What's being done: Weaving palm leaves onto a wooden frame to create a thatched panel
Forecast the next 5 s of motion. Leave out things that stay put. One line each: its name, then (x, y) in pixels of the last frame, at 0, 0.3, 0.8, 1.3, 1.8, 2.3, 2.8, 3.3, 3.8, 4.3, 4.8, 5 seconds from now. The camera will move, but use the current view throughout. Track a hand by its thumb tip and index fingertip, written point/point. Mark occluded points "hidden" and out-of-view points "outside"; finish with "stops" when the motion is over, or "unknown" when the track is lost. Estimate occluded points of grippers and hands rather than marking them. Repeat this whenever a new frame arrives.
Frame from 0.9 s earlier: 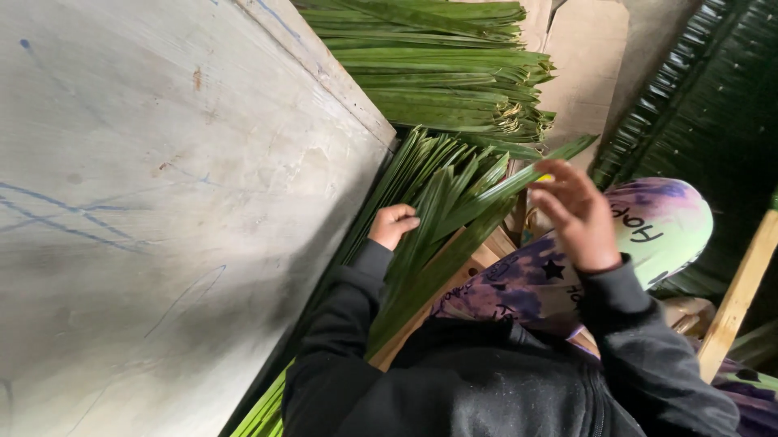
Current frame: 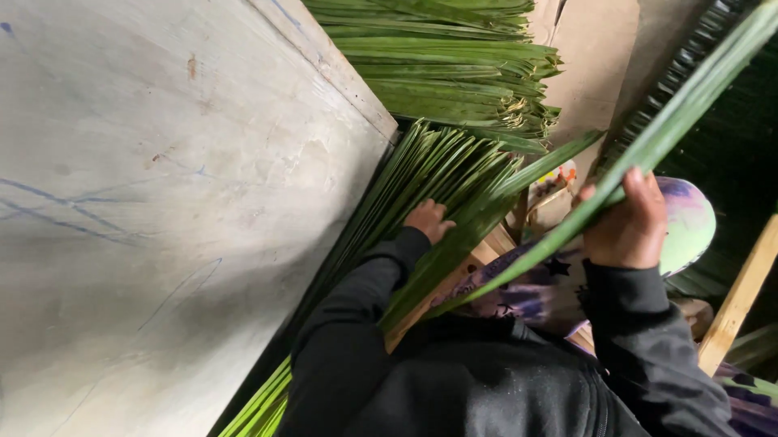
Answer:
long green palm leaf: (614, 185) (621, 220) (588, 171) (563, 182) (559, 183) (555, 187) (554, 195) outside (752, 269) outside outside (776, 205)
long green palm leaf: hidden hidden (429, 180) (524, 184) (528, 180) (531, 179) (534, 183) outside (735, 271) (762, 247) (754, 220) (751, 216)
left hand: (453, 224)/(441, 211) (451, 230)/(444, 218) (428, 180)/(426, 186) (512, 206)/(505, 192) (526, 193)/(519, 178) (533, 189)/(524, 173) (532, 197)/(524, 183) outside outside (657, 63)/(671, 55) (563, 70)/(587, 51) (564, 63)/(589, 40)
right hand: (631, 176)/(622, 175) (655, 197)/(631, 199) (577, 182)/(578, 167) (551, 183)/(555, 178) (540, 195)/(545, 189) (525, 205)/(539, 191) (529, 199)/(546, 189) outside outside outside outside outside

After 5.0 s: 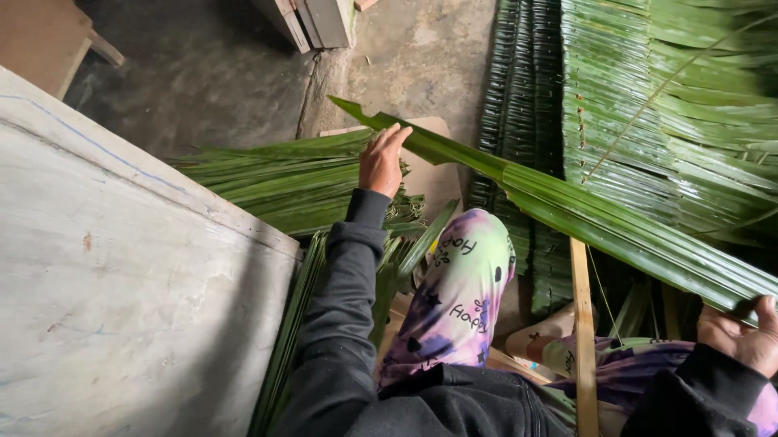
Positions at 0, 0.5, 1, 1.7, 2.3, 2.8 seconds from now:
long green palm leaf: (583, 208) (584, 224) (585, 231) (585, 235) (587, 236) (600, 243)
long green palm leaf: (574, 221) (575, 237) (576, 244) (576, 248) (578, 249) (590, 256)
left hand: (398, 148)/(407, 128) (398, 171)/(401, 168) (411, 197)/(415, 186) (412, 198)/(407, 187) (408, 196)/(401, 188) (403, 197)/(399, 187)

